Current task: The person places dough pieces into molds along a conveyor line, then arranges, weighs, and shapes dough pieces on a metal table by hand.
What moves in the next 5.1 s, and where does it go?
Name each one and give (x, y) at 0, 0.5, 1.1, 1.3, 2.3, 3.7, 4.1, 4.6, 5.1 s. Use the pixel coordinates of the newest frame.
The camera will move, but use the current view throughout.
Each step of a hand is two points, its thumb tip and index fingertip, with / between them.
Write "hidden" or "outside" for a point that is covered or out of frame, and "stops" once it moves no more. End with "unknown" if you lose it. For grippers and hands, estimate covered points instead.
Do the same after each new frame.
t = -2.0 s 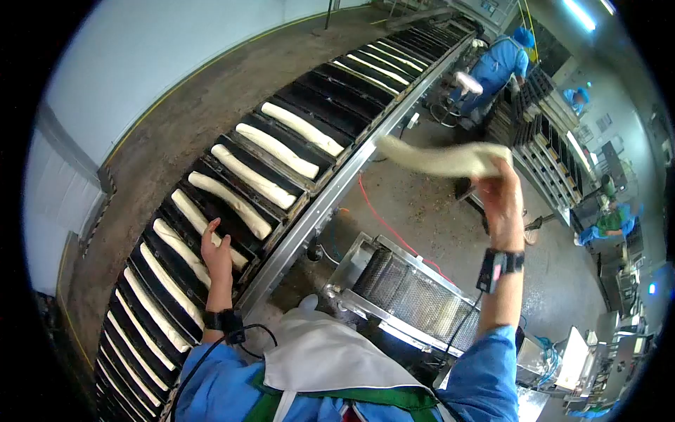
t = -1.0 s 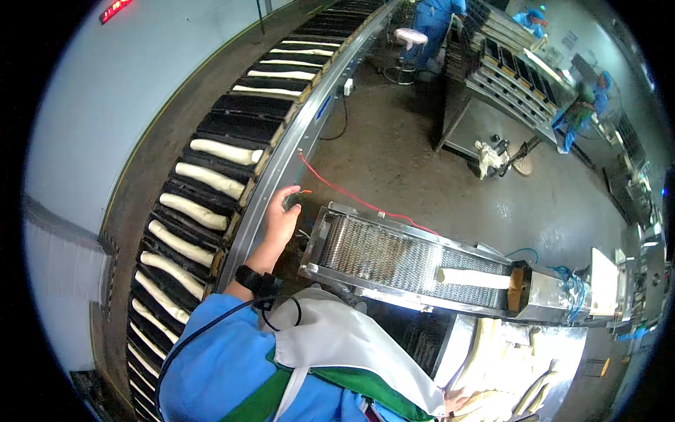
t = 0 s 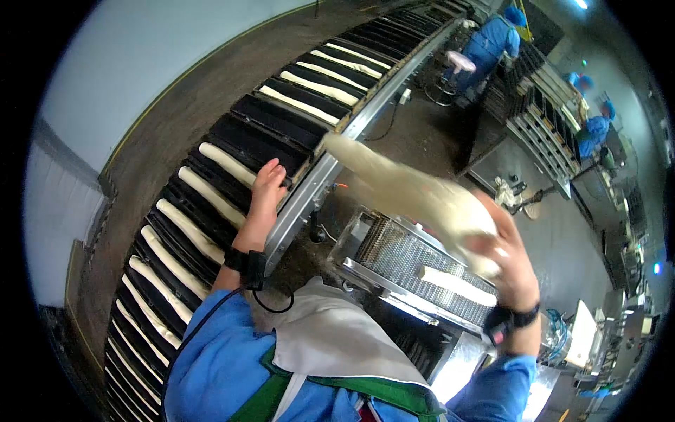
pale dough log: (406, 188) (276, 111) stops
pale dough log: (417, 211) (256, 145) (261, 139) (244, 132) stops
pale dough log: (458, 286) (449, 255) (486, 257) (491, 299) (502, 328) (502, 328) (502, 328) (502, 328) hidden
pale dough log: hidden (501, 291) (501, 291) (501, 291) (501, 291) (411, 237) (395, 227) (405, 211) (421, 42)
pale dough log: hidden hidden hidden hidden (483, 389) (495, 336) stops
pale dough log: hidden hidden hidden hidden (485, 401) (497, 362) (494, 364) stops
left hand: (281, 171)/(277, 162) (273, 129)/(261, 132) (264, 116)/(247, 112) (297, 119)/(289, 107) (369, 175)/(372, 161) (384, 223)/(396, 213) (371, 213)/(379, 202) (430, 202)/(426, 202) (458, 34)/(456, 38)
right hand: (477, 248)/(456, 204) (402, 231)/(406, 217) (508, 261)/(510, 259) (500, 337)/(503, 337) (452, 389)/(465, 395) (456, 354)/(471, 360) (453, 353)/(468, 360) stops

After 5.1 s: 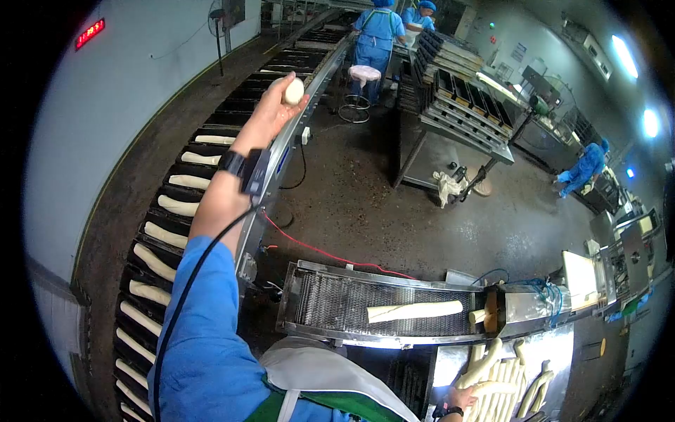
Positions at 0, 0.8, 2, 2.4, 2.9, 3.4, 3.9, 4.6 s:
pale dough log: (292, 93) (236, 128) stops
pale dough log: (415, 311) (388, 311) (246, 113) stops
pale dough log: (482, 364) (481, 364) (487, 364) (450, 253) (249, 96) stops
pale dough log: (493, 388) (490, 388) hidden (493, 243) (275, 90) stops
pale dough log: (477, 315) (477, 315) (477, 315) (477, 315) (477, 315) (367, 308) (381, 239) (292, 84)
left hand: (296, 80)/(299, 86) (362, 319)/(374, 301) (274, 205)/(265, 181) (235, 245)/(223, 212) stops
right hand: (451, 388)/(475, 386) (450, 390)/(468, 389) (481, 383)/(477, 384) (517, 225)/(498, 221) (327, 110)/(325, 109) (318, 319)/(314, 299) (362, 195)/(364, 196) (349, 268)/(348, 240)

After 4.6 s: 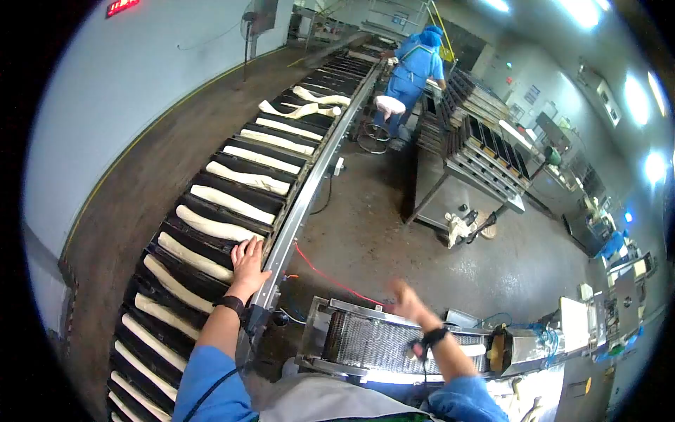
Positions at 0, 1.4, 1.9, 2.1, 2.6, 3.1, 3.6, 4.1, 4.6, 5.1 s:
pale dough log: (288, 112) (288, 112) (288, 112) (288, 112) (288, 112) (288, 112) (284, 113) (283, 108) (286, 97) (303, 71)
pale dough log: (313, 110) (313, 110) (313, 110) (313, 110) (313, 110) (313, 110) (313, 110) (313, 110) (313, 110) (294, 109)
pale dough log: hidden (481, 351) (474, 349) (475, 345) (504, 371) (484, 401) (484, 401) (484, 401) hidden hidden
left hand: (269, 273)/(259, 242) (265, 309)/(253, 278) (258, 332)/(243, 303) (251, 320)/(236, 316) (293, 242)/(284, 242) (364, 158)/(351, 149) (320, 112)/(301, 112) (306, 133)/(291, 139) (280, 107)/(261, 107) (288, 96)/(276, 97)
right hand: (388, 310)/(388, 283) (470, 410)/(470, 410) (454, 355)/(460, 342) (452, 346)/(455, 340) (519, 398)/(520, 399) (472, 397)/(467, 401) (436, 403)/(427, 408) (438, 348)/(439, 346) (443, 309)/(442, 308) (441, 259)/(443, 258)

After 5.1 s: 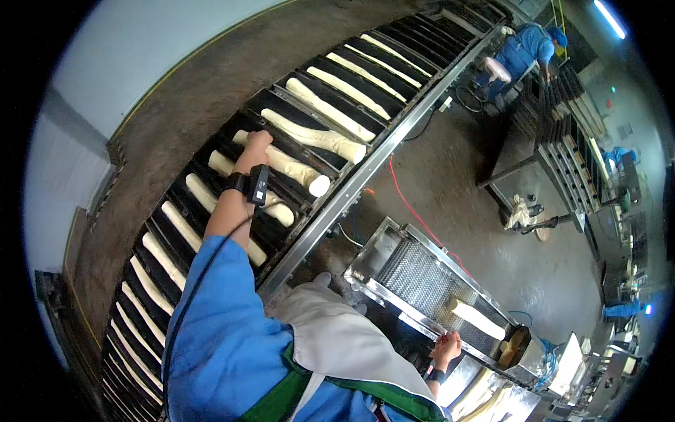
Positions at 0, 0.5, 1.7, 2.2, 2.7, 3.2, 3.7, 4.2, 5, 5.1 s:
pale dough log: (283, 164) (263, 159) (268, 125) (264, 132) (332, 71) hidden hidden hidden hidden hidden
pale dough log: hidden hidden hidden hidden hidden (527, 322) (556, 312) (503, 61) (419, 27) (419, 27)
pale dough log: (478, 320) (477, 293) (483, 184) (426, 24) (372, 49) stops
pale dough log: hidden hidden hidden hidden (522, 213) (517, 198) (510, 181) (477, 31) (408, 36) (408, 36)
pale dough log: hidden hidden hidden hidden hidden (541, 249) (541, 249) (540, 239) (537, 222) (550, 191)
left hand: (276, 134)/(264, 130) (257, 135)/(236, 131) (295, 162)/(273, 166) (257, 144)/(239, 150) (434, 95)/(433, 85) (511, 195)/(521, 185) (512, 175)/(505, 180) (483, 19)/(483, 27) (422, 43)/(417, 43) (420, 44)/(416, 44)
right hand: (451, 333)/(453, 332) (448, 274)/(454, 258) (486, 150)/(492, 150) (485, 32)/(476, 30) (531, 238)/(540, 235) (511, 338)/(526, 344) (547, 312)/(541, 316) (558, 78)/(546, 68) (534, 193)/(539, 190) (553, 163)/(558, 160)

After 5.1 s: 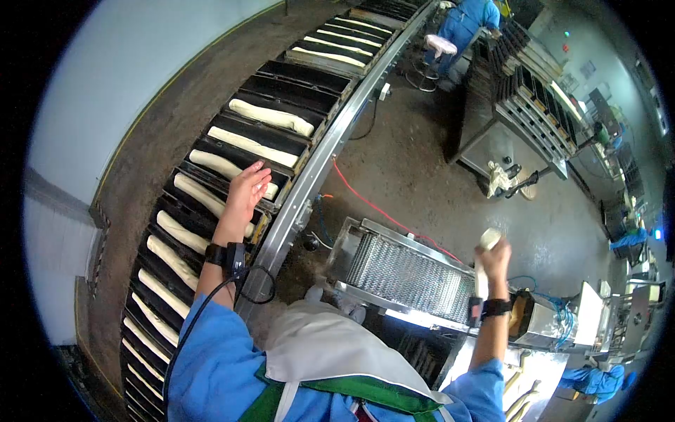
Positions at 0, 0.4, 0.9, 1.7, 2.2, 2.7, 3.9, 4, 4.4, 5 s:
pale dough log: hidden hidden (478, 373) (497, 325) (385, 239) (309, 56) hidden hidden hidden hidden
pale dough log: (484, 264) (347, 87) (292, 95) (292, 95) (292, 95) (292, 95) hidden hidden hidden hidden
pale dough log: hidden hidden (496, 309) (496, 309) (496, 309) (496, 309) (478, 370) (477, 391) stops
pale dough log: hidden hidden hidden hidden hidden (502, 317) (502, 317) (502, 317) (502, 317) (489, 311)
left hand: (261, 170)/(261, 163) (263, 185)/(266, 179) (377, 214)/(378, 206) (440, 290)/(440, 294) (329, 131)/(325, 142) (225, 35)/(231, 53) (295, 178)/(295, 154) (296, 179)/(296, 155) (295, 179)/(295, 155) (297, 185)/(297, 158)
right hand: (479, 247)/(487, 241) (482, 109)/(469, 106) (450, 399)/(469, 402) (495, 352)/(484, 329) (445, 332)/(437, 312) (382, 112)/(397, 86) (448, 392)/(453, 394) (440, 395)/(446, 393) (453, 327)/(467, 319) (463, 313)/(470, 308)

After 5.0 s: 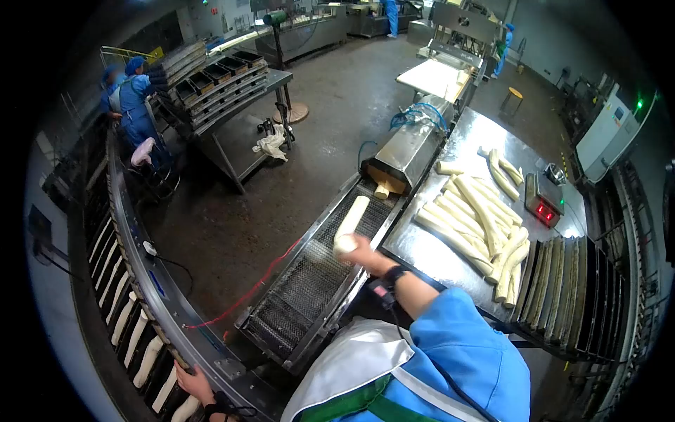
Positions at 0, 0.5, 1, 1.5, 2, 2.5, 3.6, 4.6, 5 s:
pale dough log: (349, 225) (445, 246) stops
pale dough log: (382, 191) (382, 191) (382, 191) (366, 210) (364, 214) (430, 255) (425, 244) (432, 247) (424, 240)
left hand: (194, 369)/(173, 361) (196, 368)/(174, 362) (196, 368)/(174, 362) (196, 368)/(175, 363) (195, 368)/(175, 362) (195, 368)/(175, 361) (187, 386)/(183, 386) (210, 351)/(208, 347) (216, 331)/(215, 328)
right hand: (344, 254)/(342, 244) (460, 269)/(456, 272) (426, 253)/(428, 251) (344, 255)/(335, 246) (371, 243)/(375, 230) (467, 279)/(477, 280) (438, 245)/(438, 229) (459, 276)/(475, 250) (453, 267)/(465, 239)

